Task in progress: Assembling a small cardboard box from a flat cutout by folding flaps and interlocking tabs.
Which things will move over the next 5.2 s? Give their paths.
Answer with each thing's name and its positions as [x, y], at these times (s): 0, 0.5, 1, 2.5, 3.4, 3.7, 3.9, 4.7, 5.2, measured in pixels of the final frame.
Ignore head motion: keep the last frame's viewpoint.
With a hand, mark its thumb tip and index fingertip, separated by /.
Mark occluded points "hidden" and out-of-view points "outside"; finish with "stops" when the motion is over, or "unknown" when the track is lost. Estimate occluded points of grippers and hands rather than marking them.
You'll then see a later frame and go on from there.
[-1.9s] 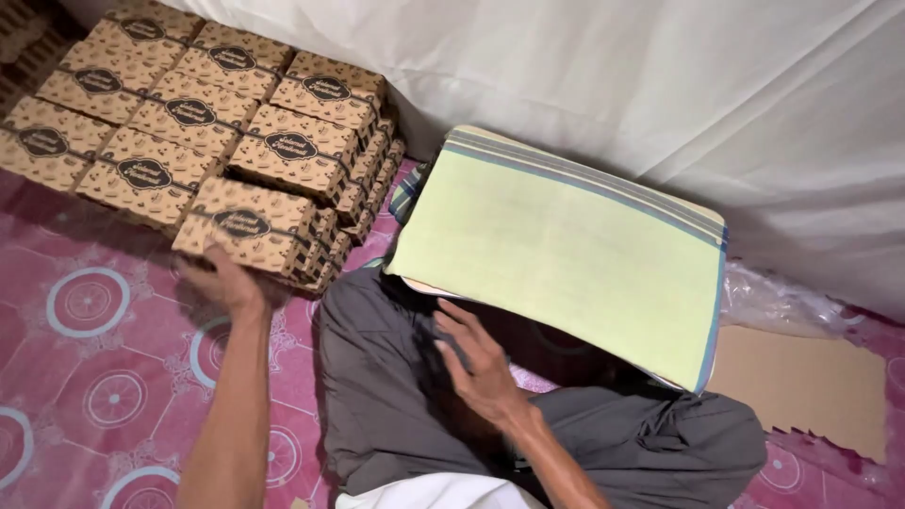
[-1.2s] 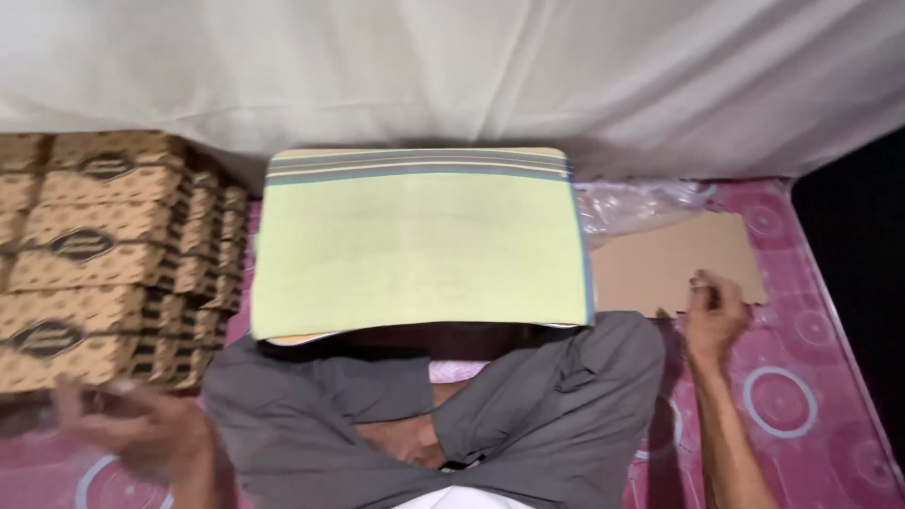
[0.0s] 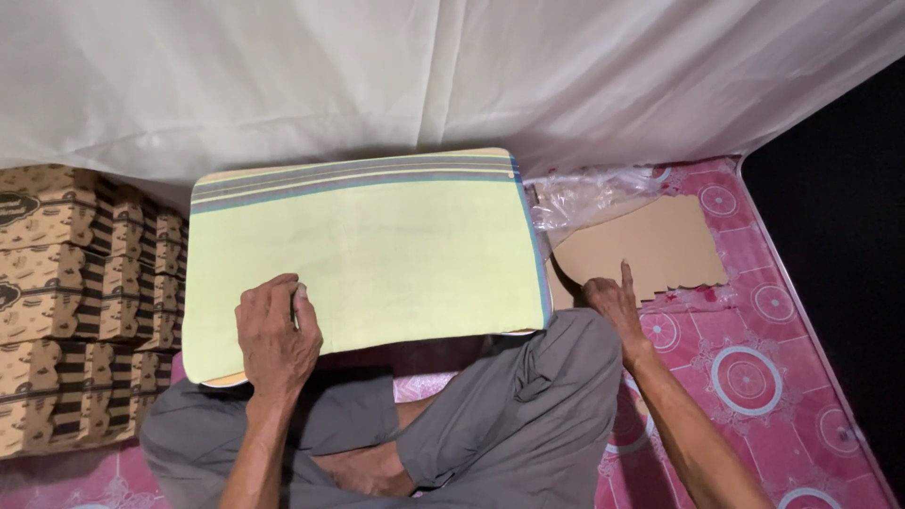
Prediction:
flat cardboard box cutout: [636, 250] [640, 247] [646, 238] [416, 243] stops
left hand: [301, 287]/[300, 290] [299, 288]/[300, 289] [297, 289]/[298, 291] [326, 376]/[314, 316] [294, 303]/[297, 278] [329, 319]/[317, 307] [328, 314]/[316, 299] [240, 315]/[224, 313] [329, 309]/[317, 302]
right hand: [590, 297]/[590, 294] [587, 292]/[594, 291] [632, 270]/[643, 274] [418, 337]/[383, 305] [390, 292]/[398, 263] [374, 315]/[358, 312] [366, 338]/[336, 316] [366, 348]/[338, 315] [386, 353]/[362, 313]

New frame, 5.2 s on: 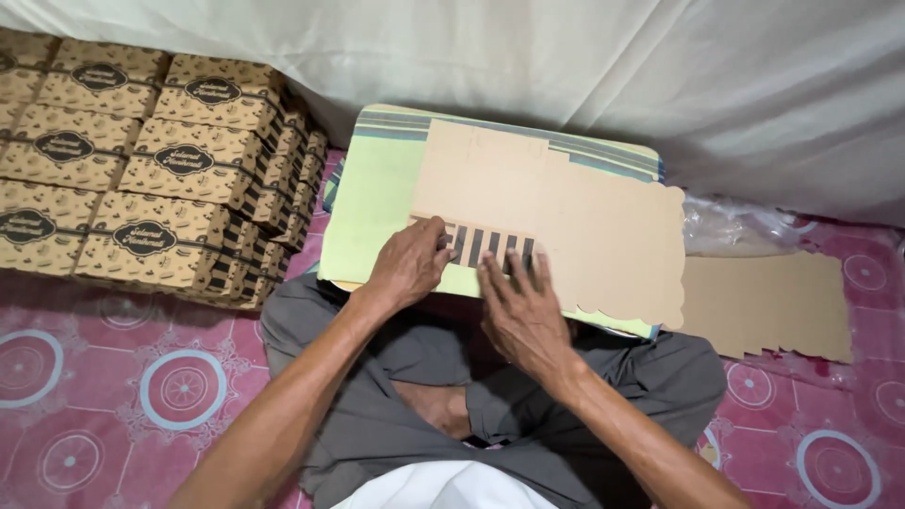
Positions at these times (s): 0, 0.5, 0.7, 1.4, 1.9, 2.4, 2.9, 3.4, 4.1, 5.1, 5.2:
flat cardboard box cutout: [546, 226] [548, 226] [544, 227] [523, 225] [495, 217] stops
left hand: [449, 254]/[440, 245] [450, 253]/[442, 248] [483, 254]/[466, 213] [434, 248]/[424, 251] [440, 278]/[442, 266] [479, 280]/[460, 275] [471, 276]/[455, 277] [508, 284]/[463, 280] [472, 281]/[457, 277] [535, 299]/[521, 302] [530, 296]/[521, 304]
right hand: [490, 311]/[480, 267] [536, 315]/[543, 279] [537, 312]/[536, 296] [530, 297]/[515, 289] [501, 273]/[503, 254] [498, 290]/[509, 249] [534, 283]/[547, 252] [550, 326]/[546, 301] [571, 295]/[573, 282] [567, 296]/[588, 275] [568, 299]/[587, 283]

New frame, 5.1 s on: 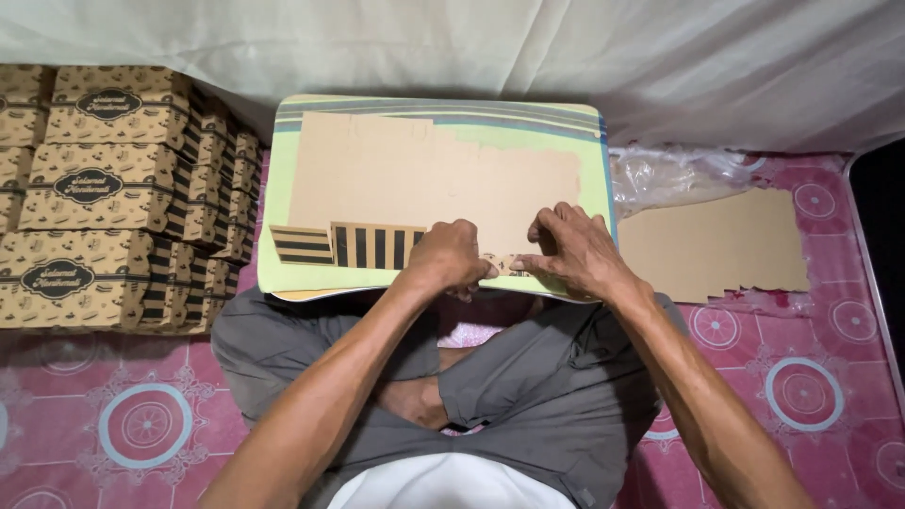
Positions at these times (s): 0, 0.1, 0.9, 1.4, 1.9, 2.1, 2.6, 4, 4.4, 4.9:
left hand: [487, 273]/[474, 278] [483, 270]/[475, 280] [491, 275]/[472, 256] [486, 270]/[475, 257] [486, 267]/[477, 255] [486, 266]/[478, 254] [490, 264]/[480, 253] [365, 296]/[347, 278] [341, 294]/[349, 271] [347, 303]/[330, 308]
right hand: [519, 265]/[538, 241] [522, 268]/[539, 249] [574, 278]/[591, 253] [581, 297]/[582, 283] [572, 271]/[609, 228] [576, 273]/[604, 226] [516, 314]/[529, 271] [526, 302]/[542, 284] [546, 295]/[546, 279] [547, 303]/[558, 308]

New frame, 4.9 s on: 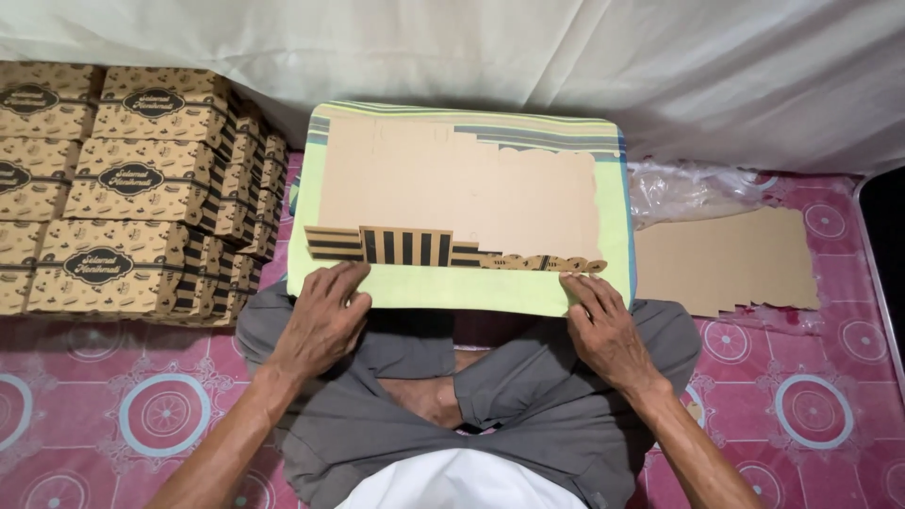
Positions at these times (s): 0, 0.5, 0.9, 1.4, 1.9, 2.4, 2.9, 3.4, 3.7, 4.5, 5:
flat cardboard box cutout: [458, 195] [458, 195] [458, 178] [460, 176] [460, 172] [458, 167] [451, 181] [452, 191] stops
left hand: [371, 298]/[355, 302] [388, 321]/[365, 304] [445, 284]/[445, 234] [442, 284]/[443, 232] [398, 147]/[391, 113] [432, 129]/[433, 93] [431, 163]/[444, 147] [407, 192]/[430, 171] [402, 161]/[427, 135] [335, 139]/[326, 99] [355, 163]/[345, 120]
right hand: [566, 304]/[577, 310] [543, 329]/[560, 312] [493, 310]/[498, 252] [485, 300]/[496, 241] [483, 237]/[491, 194] [421, 225]/[434, 194] [422, 202]/[435, 176] [418, 195]/[426, 157] [425, 196]/[427, 165] [389, 194]/[411, 160] [340, 217]/[374, 166]

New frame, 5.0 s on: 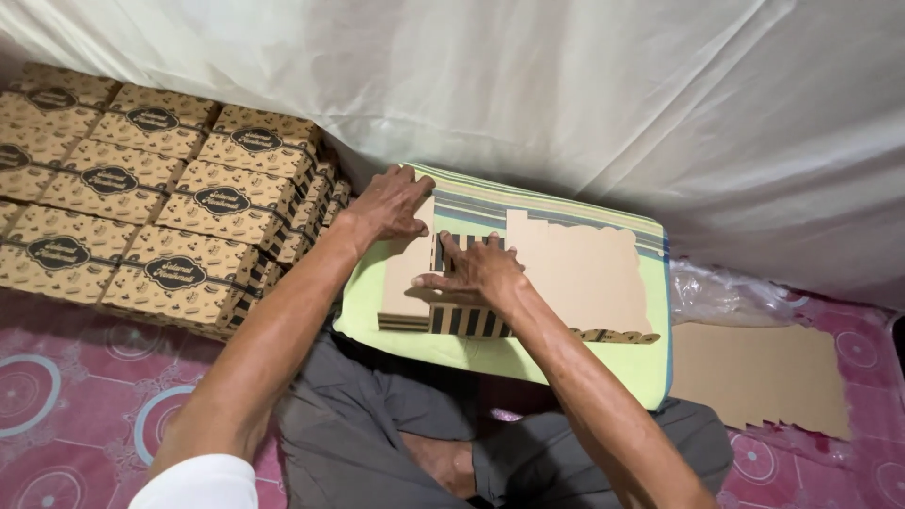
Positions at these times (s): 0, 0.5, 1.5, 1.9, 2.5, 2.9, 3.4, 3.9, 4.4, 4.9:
left hand: [426, 231]/[425, 193] [433, 223]/[435, 182] [416, 258]/[436, 241] [372, 259]/[393, 219] [525, 225]/[528, 203] [537, 237]/[539, 222] [521, 300]/[536, 258] [551, 259]/[544, 250] [599, 252]/[608, 227] [595, 255]/[593, 226]
right hand: [413, 280]/[447, 239] [414, 288]/[452, 235] [428, 298]/[450, 232] [459, 269]/[485, 238] [551, 300]/[552, 263] [535, 300]/[546, 259] [534, 308]/[542, 250] [577, 287]/[593, 243] [605, 328]/[611, 306] [606, 371]/[606, 365]

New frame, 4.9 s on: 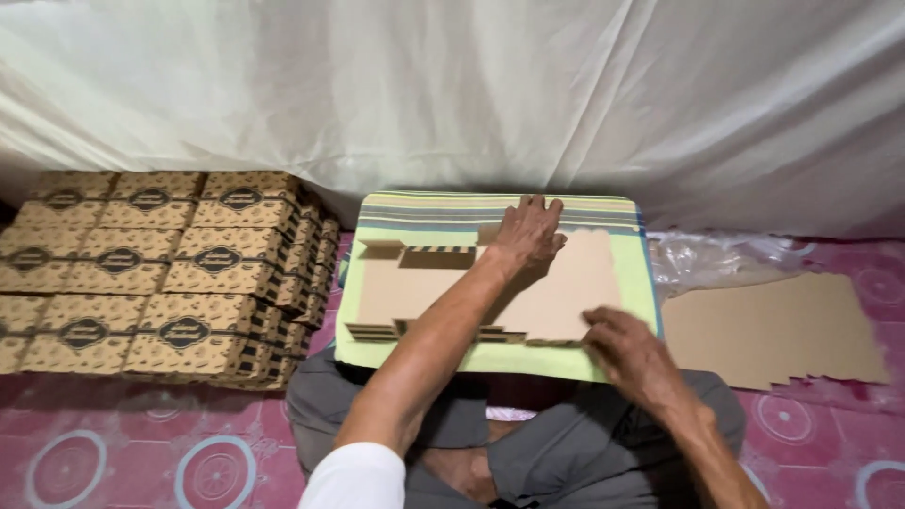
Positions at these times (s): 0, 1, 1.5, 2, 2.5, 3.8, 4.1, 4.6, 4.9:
flat cardboard box cutout: [484, 284] [479, 294] [476, 294] [481, 295] [476, 297] stops
left hand: [559, 241]/[552, 213] [569, 268]/[577, 259] [538, 317]/[563, 262] [555, 309]/[564, 262] [550, 313]/[580, 268] [612, 346]/[607, 252] [543, 298]/[579, 252] [519, 294]/[530, 246] [496, 262]/[506, 243]
right hand: [587, 352]/[587, 346] [567, 319]/[591, 263] [565, 319]/[580, 258] [571, 306]/[586, 257] [582, 318]/[597, 271] [583, 324]/[594, 270] [577, 317]/[592, 269] [579, 315]/[593, 268] [582, 307]/[593, 260]

